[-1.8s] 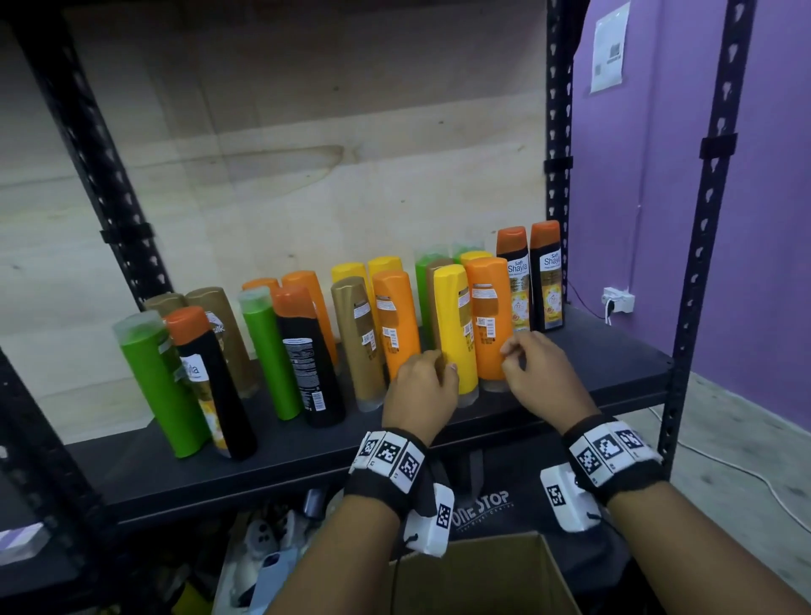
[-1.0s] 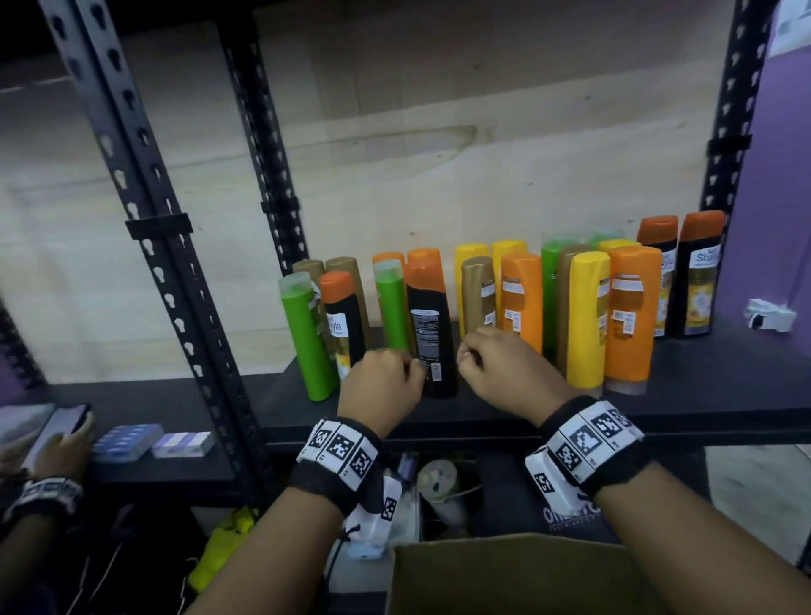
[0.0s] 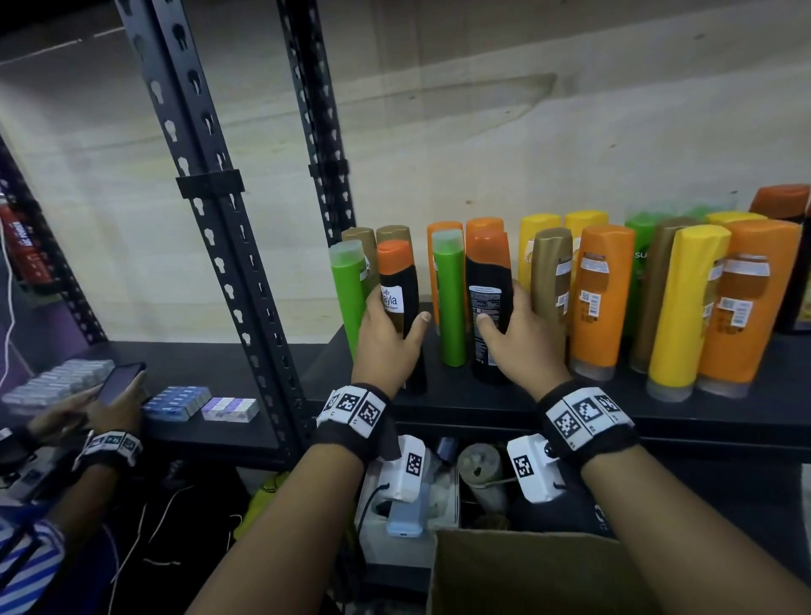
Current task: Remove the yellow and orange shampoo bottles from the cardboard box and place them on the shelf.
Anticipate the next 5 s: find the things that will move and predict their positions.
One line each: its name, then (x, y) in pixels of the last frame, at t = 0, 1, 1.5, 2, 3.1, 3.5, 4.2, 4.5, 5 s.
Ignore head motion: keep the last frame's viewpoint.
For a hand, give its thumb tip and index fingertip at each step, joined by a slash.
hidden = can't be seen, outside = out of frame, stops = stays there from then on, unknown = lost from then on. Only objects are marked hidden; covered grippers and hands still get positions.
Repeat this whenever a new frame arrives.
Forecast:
black shampoo bottle with orange cap: (402, 311) (556, 305) (777, 310) outside outside outside outside stops
black shampoo bottle with orange cap: (489, 306) (630, 299) outside outside outside outside stops
left hand: (423, 314)/(389, 286) (587, 304)/(535, 265) outside/(747, 256) outside outside outside outside outside outside
right hand: (481, 314)/(505, 278) (633, 310)/(663, 272) outside outside outside outside outside outside outside

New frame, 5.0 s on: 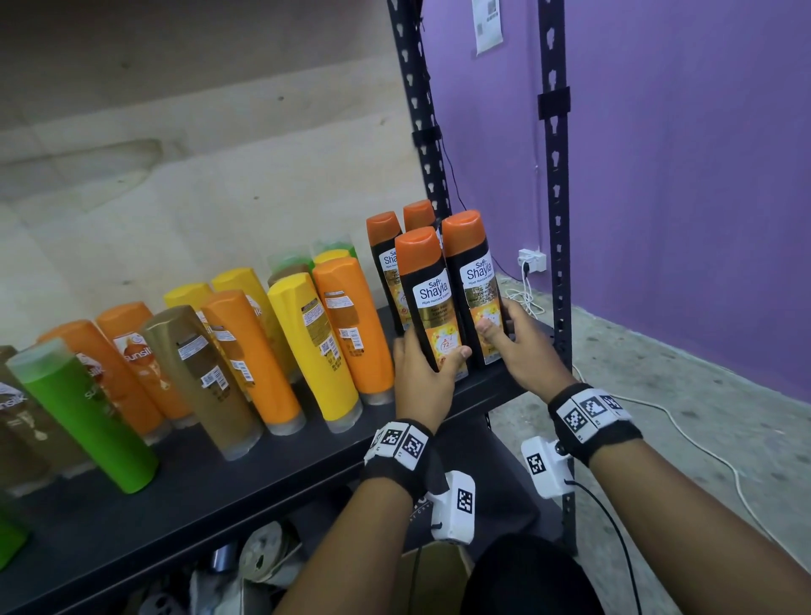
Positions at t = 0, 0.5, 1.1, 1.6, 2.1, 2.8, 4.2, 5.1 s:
black shampoo bottle with orange cap: (431, 304) (431, 303) (429, 300) (417, 290) (406, 277) (400, 269) (400, 272) (363, 284)
black shampoo bottle with orange cap: (475, 289) (475, 288) (475, 288) (464, 282) (447, 270) (437, 265) (436, 261) (426, 266)
left hand: (463, 346)/(427, 322) (462, 345)/(413, 315) (457, 334)/(396, 275) (442, 324)/(392, 277) (431, 308)/(380, 271) (427, 306)/(376, 267) (434, 310)/(377, 294) (320, 356)/(313, 381)
right hand: (479, 319)/(483, 301) (471, 324)/(483, 288) (465, 316)/(482, 251) (451, 312)/(469, 252) (436, 298)/(453, 247) (429, 290)/(444, 241) (441, 303)/(441, 302) (368, 332)/(384, 341)

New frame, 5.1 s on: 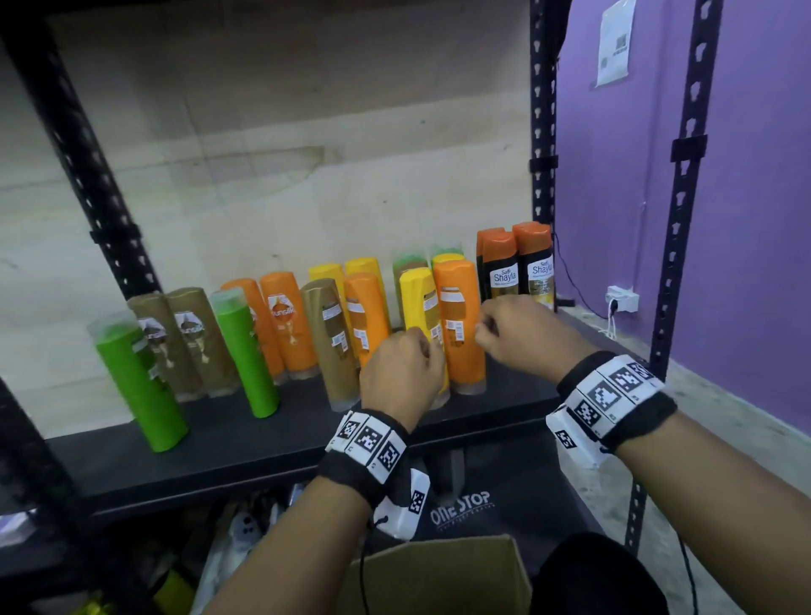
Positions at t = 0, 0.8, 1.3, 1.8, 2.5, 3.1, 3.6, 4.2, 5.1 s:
yellow shampoo bottle: (422, 317) (421, 333) (374, 341) (359, 343) (374, 344) (425, 340) (513, 326) (530, 303) (532, 304)
orange shampoo bottle: (461, 326) (458, 326) (421, 337) (394, 341) (401, 326) stops
yellow shampoo bottle: (447, 259) (447, 259) (447, 259) (447, 259) (452, 310) (482, 316) (564, 320) (581, 302) (579, 301)
left hand: (435, 337)/(424, 356) (434, 330)/(410, 326) (387, 333)/(367, 331) (374, 332)/(353, 332) (390, 337)/(366, 331) (439, 334)/(415, 323) (532, 324)/(502, 313) (545, 307)/(518, 290) (514, 356)/(505, 376)
right hand: (476, 325)/(488, 336) (451, 326)/(471, 305) (420, 334)/(438, 313) (394, 338)/(414, 317) (440, 320)/(466, 286) (474, 317)/(495, 288) (556, 320)/(580, 289) (570, 309)/(597, 288) (548, 341)/(554, 354)

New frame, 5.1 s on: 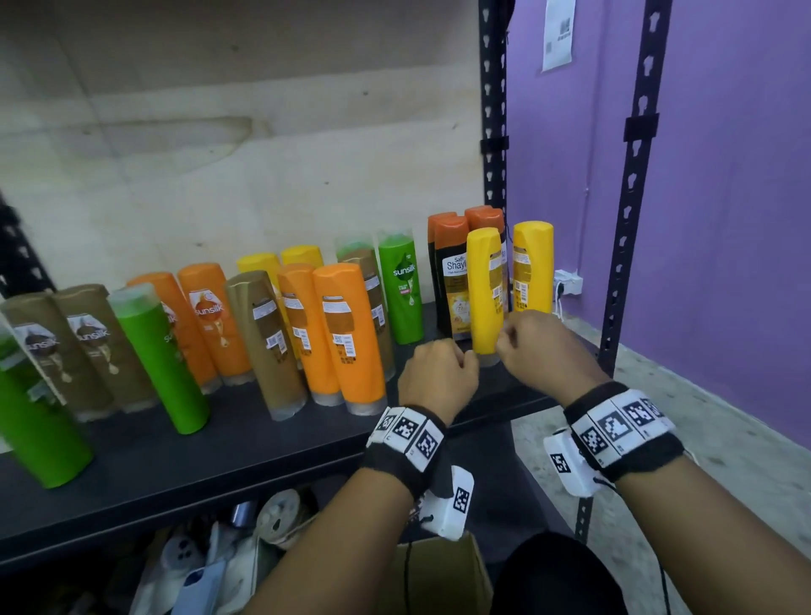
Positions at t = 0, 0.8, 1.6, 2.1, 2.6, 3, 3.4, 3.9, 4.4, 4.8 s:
orange shampoo bottle: (351, 339) (352, 334) (366, 330) (354, 341) (293, 350) stops
gold shampoo bottle: (374, 304) (374, 304) (402, 317) (401, 324) (374, 332) (349, 342) (251, 365) (213, 387) (223, 372) (218, 373)
left hand: (470, 350)/(462, 371) (361, 360)/(317, 337) (385, 365)/(332, 338) (378, 369)/(341, 350) (316, 378)/(278, 355) (317, 381)/(282, 359) (246, 445)/(239, 438) (204, 472)/(200, 456) (201, 469)/(198, 449) (202, 470)/(199, 449)
right hand: (504, 333)/(510, 346) (384, 336)/(393, 304) (405, 334)/(415, 308) (405, 340)/(417, 306) (376, 349)/(396, 305) (350, 358)/(374, 313) (256, 386)/(284, 342) (212, 407)/(250, 364) (231, 415)/(257, 377) (231, 414)/(253, 382)

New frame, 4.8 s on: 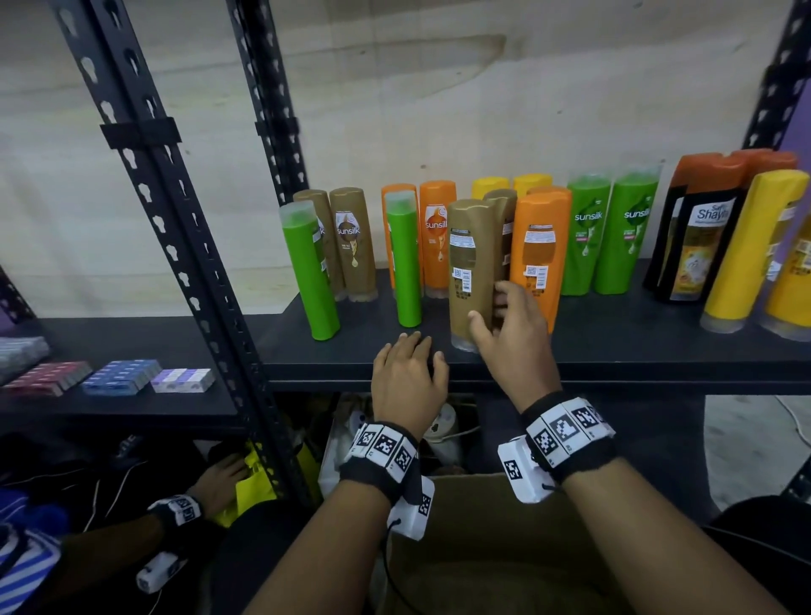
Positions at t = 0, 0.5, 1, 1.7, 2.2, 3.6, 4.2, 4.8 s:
green shampoo bottle: (309, 271) (309, 271) (308, 263) (314, 267) (334, 283) (604, 269) stops
green shampoo bottle: (404, 260) (404, 260) (406, 249) (407, 257) (399, 282) (713, 257) (693, 268) (672, 270)
left hand: (438, 354)/(429, 339) (367, 302)/(361, 306) (329, 258)/(282, 234) (328, 263)/(309, 259) (345, 269)/(327, 258) (637, 255)/(601, 231) (636, 258)/(594, 239) (640, 258)/(596, 241)
right hand: (476, 314)/(494, 291) (414, 293)/(416, 299) (382, 263)/(429, 225) (389, 259)/(415, 236) (390, 272)/(402, 253) (730, 230)/(725, 209) (701, 253)/(709, 232) (707, 261)/(676, 258)

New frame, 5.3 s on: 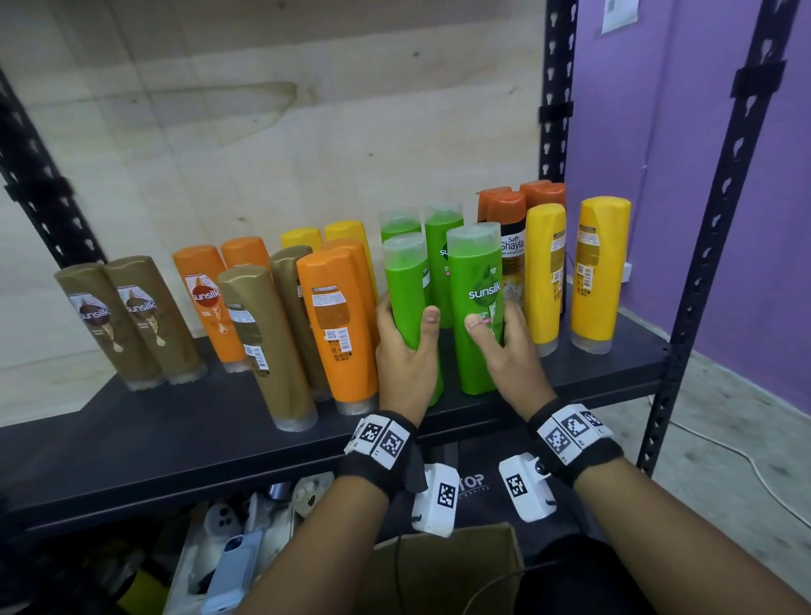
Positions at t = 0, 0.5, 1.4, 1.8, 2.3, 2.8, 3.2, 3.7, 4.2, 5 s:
green shampoo bottle: (411, 312) (424, 317) (423, 316) (422, 317) (418, 303) (411, 286) (411, 277) (410, 275) (410, 274) (409, 282)
green shampoo bottle: (478, 308) (476, 308) (478, 308) (476, 308) (468, 296) (458, 280) (456, 275) stops
left hand: (426, 306)/(399, 286) (420, 323)/(401, 303) (463, 338)/(425, 328) (449, 338)/(401, 303) (442, 326)/(398, 296) (431, 307)/(395, 283) (429, 303)/(391, 279) (428, 302)/(389, 276) (428, 301)/(389, 274) (419, 343)/(412, 367)
right hand: (468, 318)/(472, 299) (488, 309)/(476, 302) (478, 309)/(486, 290) (466, 328)/(497, 275) (458, 323)/(488, 259) (450, 304)/(481, 254) (449, 299)/(479, 251) (448, 298)/(474, 255) (446, 298)/(472, 257) (453, 322)/(456, 336)

